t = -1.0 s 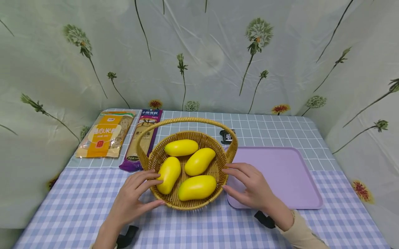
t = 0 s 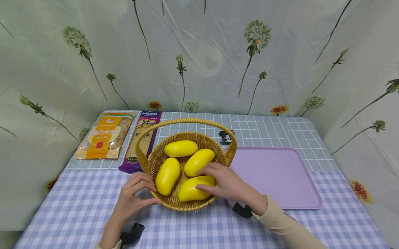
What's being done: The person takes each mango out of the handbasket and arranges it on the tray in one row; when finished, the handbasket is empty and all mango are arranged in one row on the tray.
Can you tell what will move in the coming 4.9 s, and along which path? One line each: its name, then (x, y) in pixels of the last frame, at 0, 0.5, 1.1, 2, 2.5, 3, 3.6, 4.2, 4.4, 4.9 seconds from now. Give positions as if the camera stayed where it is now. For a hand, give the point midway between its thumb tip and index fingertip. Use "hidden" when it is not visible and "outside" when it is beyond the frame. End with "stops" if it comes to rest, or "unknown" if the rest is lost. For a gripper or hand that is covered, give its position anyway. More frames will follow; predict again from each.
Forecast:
yellow mango: (197, 188) (196, 188) (196, 189) (194, 189) (194, 183) (207, 177) (232, 174) (246, 175) stops
right hand: (194, 183) (191, 184) (190, 187) (189, 188) (189, 180) (205, 176) (232, 174) (248, 171) stops

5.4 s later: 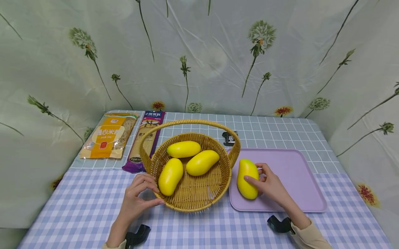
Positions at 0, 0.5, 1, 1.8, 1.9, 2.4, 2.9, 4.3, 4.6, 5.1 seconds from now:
right hand: (249, 173) (249, 171) (249, 169) (253, 167) (255, 167) (257, 166) (237, 172) (195, 165) stops

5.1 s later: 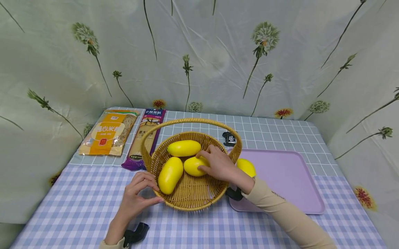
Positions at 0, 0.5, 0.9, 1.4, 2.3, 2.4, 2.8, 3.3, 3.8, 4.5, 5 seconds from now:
yellow mango: (199, 166) (199, 167) (199, 169) (199, 173) (199, 173) (200, 173) (203, 172) (209, 171) (223, 171) (256, 169) (271, 166)
right hand: (195, 164) (194, 166) (192, 168) (191, 172) (191, 169) (192, 169) (197, 166) (206, 168) (226, 169) (260, 165) (276, 162)

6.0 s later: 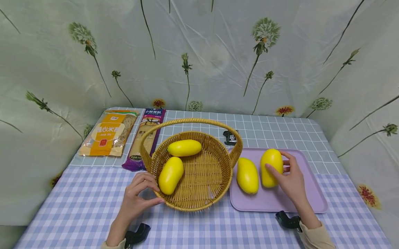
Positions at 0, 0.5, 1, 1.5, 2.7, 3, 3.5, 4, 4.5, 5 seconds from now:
right hand: (274, 160) (271, 162) (269, 163) (268, 165) (258, 165) (242, 169) (204, 169) (183, 155) (178, 147) (179, 145)

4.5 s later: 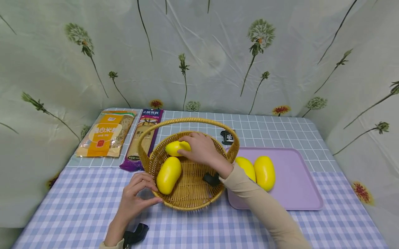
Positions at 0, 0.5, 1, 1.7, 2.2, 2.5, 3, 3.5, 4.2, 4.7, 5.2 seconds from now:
yellow mango: (181, 148) (181, 149) (184, 153) (187, 156) (190, 156) (189, 155) (188, 155) (194, 162) (227, 169) (258, 167) (281, 162)
right hand: (176, 147) (177, 145) (178, 151) (181, 155) (184, 155) (183, 154) (183, 155) (190, 164) (228, 170) (261, 166) (285, 158)

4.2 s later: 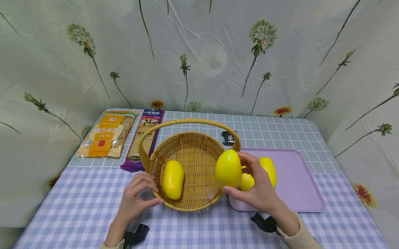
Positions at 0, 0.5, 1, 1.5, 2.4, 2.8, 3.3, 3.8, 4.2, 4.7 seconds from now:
yellow mango: (228, 170) (259, 168) (283, 163) (289, 166) (285, 171) stops
right hand: (229, 171) (262, 168) (286, 159) (290, 161) (286, 165) (285, 166) (285, 167) (287, 166) (275, 166) (237, 171)

